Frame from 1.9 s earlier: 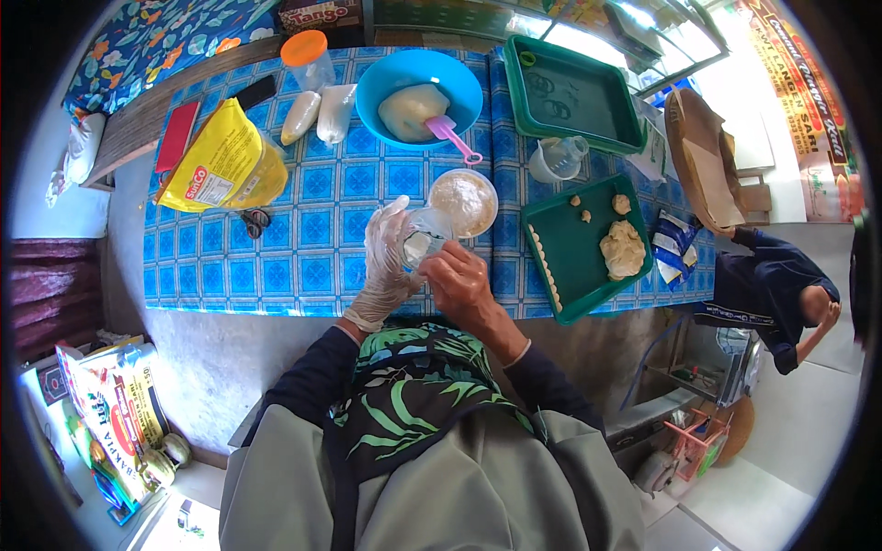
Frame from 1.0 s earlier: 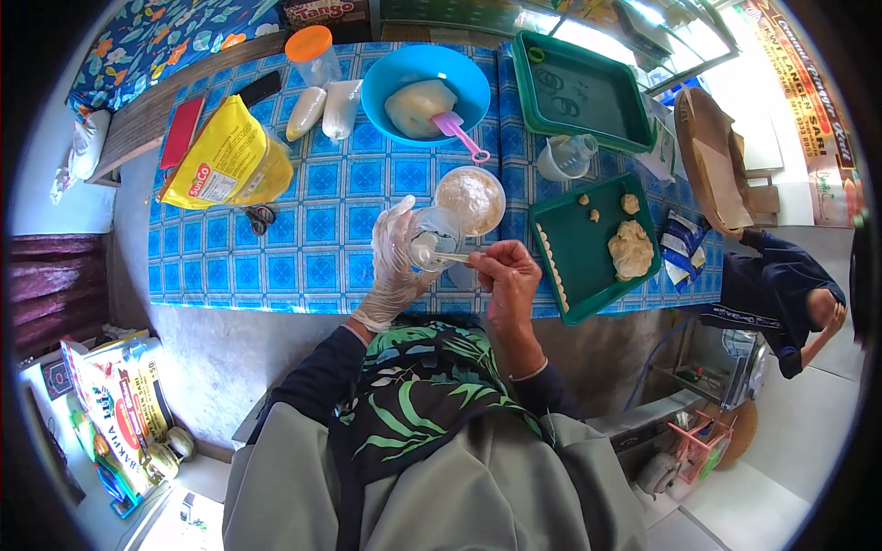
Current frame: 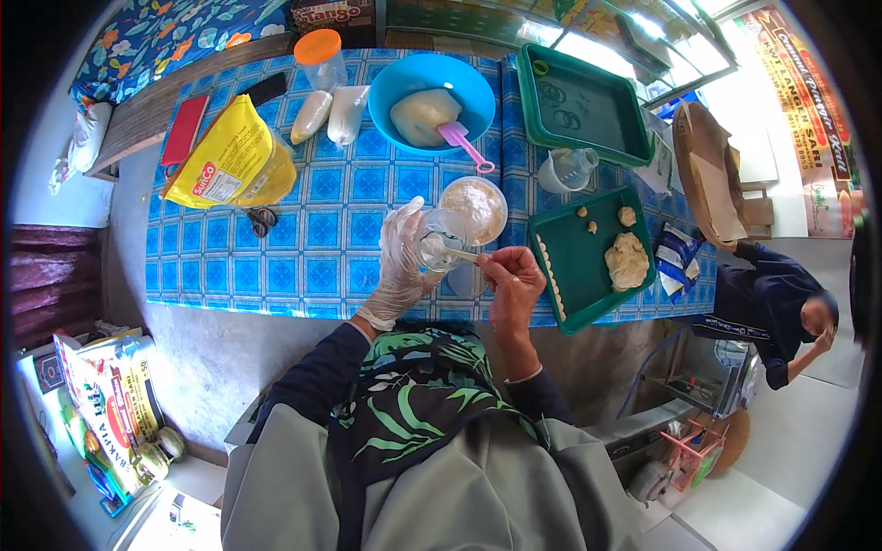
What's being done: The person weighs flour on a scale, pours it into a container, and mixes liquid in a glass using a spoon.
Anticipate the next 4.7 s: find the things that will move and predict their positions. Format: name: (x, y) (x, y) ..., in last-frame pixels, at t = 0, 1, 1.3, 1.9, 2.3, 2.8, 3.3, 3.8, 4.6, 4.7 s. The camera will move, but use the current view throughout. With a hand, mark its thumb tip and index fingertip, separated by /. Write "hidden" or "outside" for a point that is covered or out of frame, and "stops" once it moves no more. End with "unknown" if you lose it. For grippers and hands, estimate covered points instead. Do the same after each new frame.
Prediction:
clear plastic jar of white powder: (441, 241) (435, 240) (433, 240) (429, 240) (429, 237) (423, 230) (391, 231) (394, 229) (427, 228) (432, 231)
small white spoon: (460, 255) (456, 256) (454, 255) (443, 254) (446, 250) (454, 241) (508, 231) (516, 217) (442, 250) (440, 245)
left hand: (450, 259)/(422, 208) (452, 261)/(421, 210) (449, 261)/(420, 210) (442, 260)/(413, 208) (443, 257)/(412, 207) (437, 255)/(402, 205) (412, 252)/(371, 204) (415, 250)/(373, 201) (440, 249)/(409, 194) (444, 251)/(417, 196)
right hand: (485, 254)/(497, 256) (488, 262)/(500, 263) (487, 262)/(500, 261) (472, 256)/(485, 255) (473, 253)/(486, 252) (491, 250)/(502, 250) (533, 239)/(541, 242) (539, 225)/(544, 231) (466, 279)/(466, 279) (452, 275)/(450, 269)

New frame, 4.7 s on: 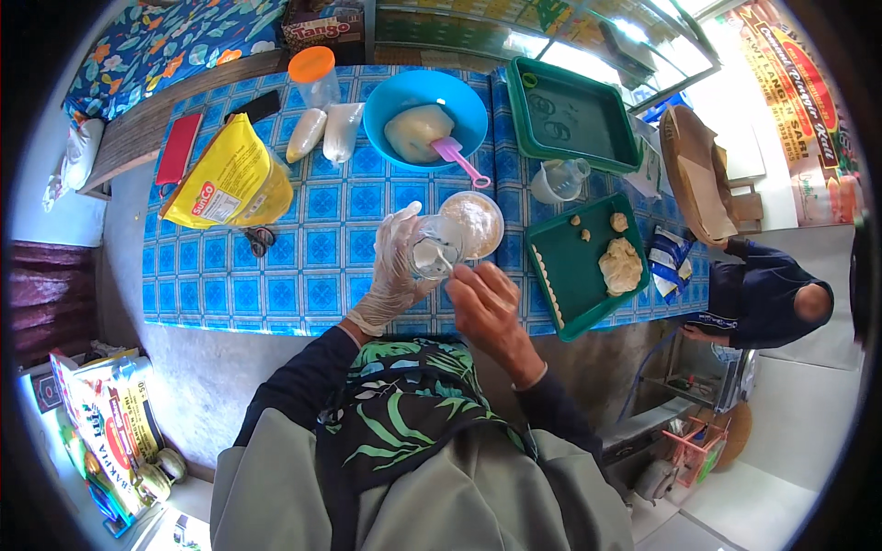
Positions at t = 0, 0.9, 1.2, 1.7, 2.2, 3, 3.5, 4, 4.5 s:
clear plastic jar of white powder: (434, 248) (417, 254) (424, 259) (417, 254) (421, 257) (404, 249) (395, 245) (416, 255) (413, 261)
small white spoon: (444, 262) (438, 269) (435, 278) (437, 272) (434, 275) (492, 243) (491, 231) (430, 267) (441, 273)
left hand: (445, 267)/(418, 214) (434, 277)/(404, 224) stops
right hand: (455, 291)/(454, 285) (467, 272)/(481, 268) (462, 280)/(475, 278) (463, 276)/(477, 275) (462, 278)/(475, 276) (504, 245)/(511, 249) (502, 233)/(502, 235) (455, 273)/(455, 275) (466, 271)/(477, 271)

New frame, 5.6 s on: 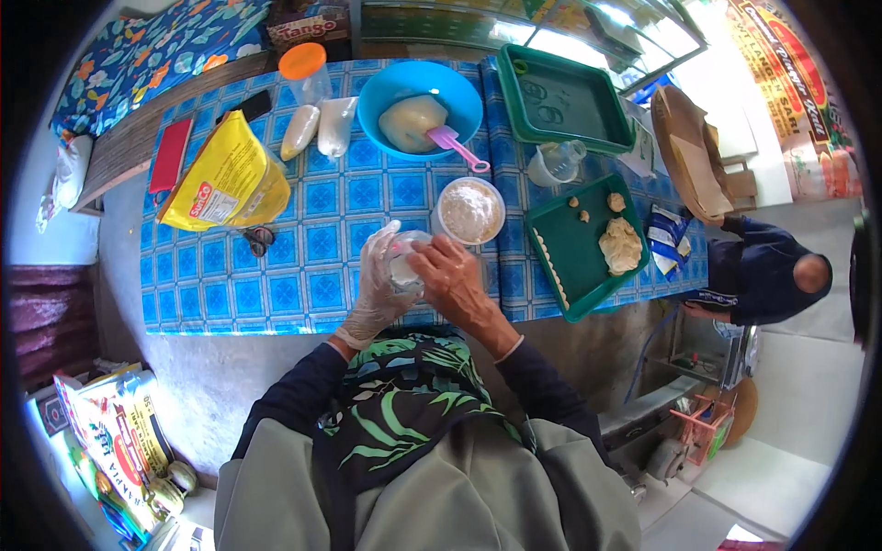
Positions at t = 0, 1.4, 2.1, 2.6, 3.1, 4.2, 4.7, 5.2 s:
clear plastic jar of white powder: (407, 263) (365, 266) (362, 259) (353, 257) (345, 258) (335, 264) (342, 260) (354, 257)
round translucent lid: (463, 275) (463, 275) (460, 274) (366, 263) (357, 256) (338, 254) (346, 250) (354, 254)
left hand: (423, 284)/(394, 231) (345, 281)/(310, 236) (381, 287)/(338, 227) (380, 303)/(336, 239) (375, 292)/(336, 240) (381, 279)/(344, 244) (382, 271)/(348, 238) (386, 276)/(321, 234)
right hand: (423, 275)/(412, 256) (440, 288)/(449, 271) (455, 291)/(462, 273) (393, 248)/(386, 243) (363, 249)/(357, 226) (358, 287)/(360, 254) (350, 266)/(363, 238) (559, 181)/(570, 179)

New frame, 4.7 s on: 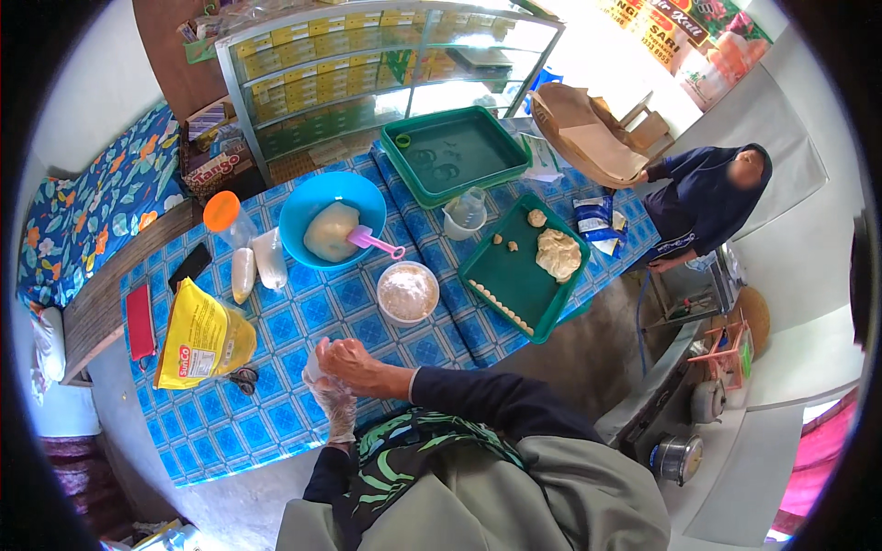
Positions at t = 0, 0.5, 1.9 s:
clear plastic jar of white powder: (321, 372) (327, 367) (338, 364)
round translucent lid: (318, 364) (326, 365) (338, 359)
clear plastic measuring cup: (464, 215) (464, 215) (277, 311)
left hand: (358, 369)/(318, 352) (360, 374)/(293, 358) (357, 366)/(315, 342)
right hand: (329, 375)/(330, 348) (477, 226)/(488, 219) (293, 302)/(286, 303)

